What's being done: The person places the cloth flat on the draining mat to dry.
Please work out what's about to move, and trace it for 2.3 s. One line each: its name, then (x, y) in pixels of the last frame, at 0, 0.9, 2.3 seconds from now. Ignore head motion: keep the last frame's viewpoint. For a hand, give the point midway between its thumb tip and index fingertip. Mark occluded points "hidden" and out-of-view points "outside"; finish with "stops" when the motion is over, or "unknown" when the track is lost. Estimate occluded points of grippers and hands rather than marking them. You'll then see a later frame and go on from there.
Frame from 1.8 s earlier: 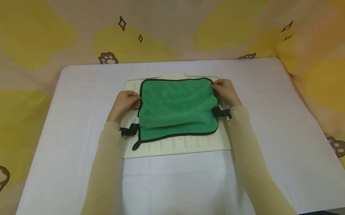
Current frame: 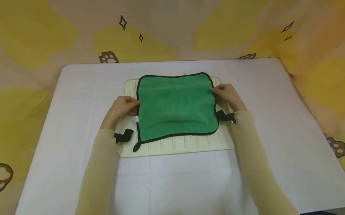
left hand: (137, 103) (137, 131) (135, 140)
right hand: (210, 91) (218, 128) (222, 132)

